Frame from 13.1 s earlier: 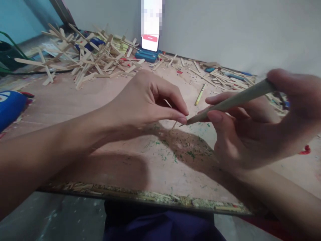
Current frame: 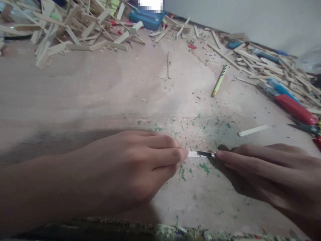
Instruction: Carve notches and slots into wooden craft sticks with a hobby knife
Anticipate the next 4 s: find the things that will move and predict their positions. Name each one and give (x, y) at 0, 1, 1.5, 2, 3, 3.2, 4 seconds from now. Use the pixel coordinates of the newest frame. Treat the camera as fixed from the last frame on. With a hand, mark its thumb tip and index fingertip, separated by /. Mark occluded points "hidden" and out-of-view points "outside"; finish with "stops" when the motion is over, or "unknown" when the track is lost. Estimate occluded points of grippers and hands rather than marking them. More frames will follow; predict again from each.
notched wooden craft stick: (193, 154) (193, 154) (193, 154) (193, 155) (195, 156) (195, 156) (201, 151)
left hand: (179, 166)/(173, 172) (174, 171)/(176, 173) (178, 170)/(177, 170) (177, 175)/(177, 168) (179, 174)/(175, 174) (180, 173)/(170, 178) (179, 176)/(174, 179)

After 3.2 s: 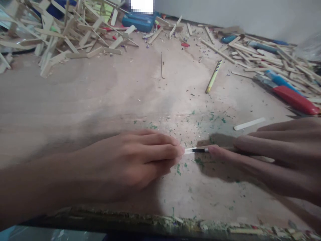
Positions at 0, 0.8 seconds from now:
notched wooden craft stick: (189, 151) (195, 146)

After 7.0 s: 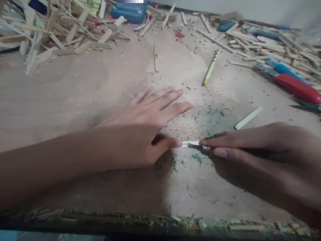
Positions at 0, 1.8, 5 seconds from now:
hobby knife: hidden (211, 143) (203, 140)
notched wooden craft stick: (190, 143) (186, 143) (186, 137)
left hand: (174, 136)/(191, 107) (174, 126)/(192, 108) (171, 131)/(166, 143)

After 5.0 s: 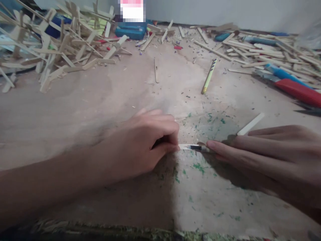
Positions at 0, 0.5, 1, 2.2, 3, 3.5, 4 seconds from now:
hobby knife: (205, 149) (206, 148) (207, 147) (217, 137) (212, 148) (202, 150) hidden
notched wooden craft stick: (187, 146) (186, 147) (185, 147) (197, 147) (192, 148) stops
right hand: (229, 187)/(212, 154) (228, 156)/(204, 151) (217, 150)/(201, 154) (228, 141)/(211, 140) (229, 148)/(207, 151) (248, 175)/(208, 155) unknown

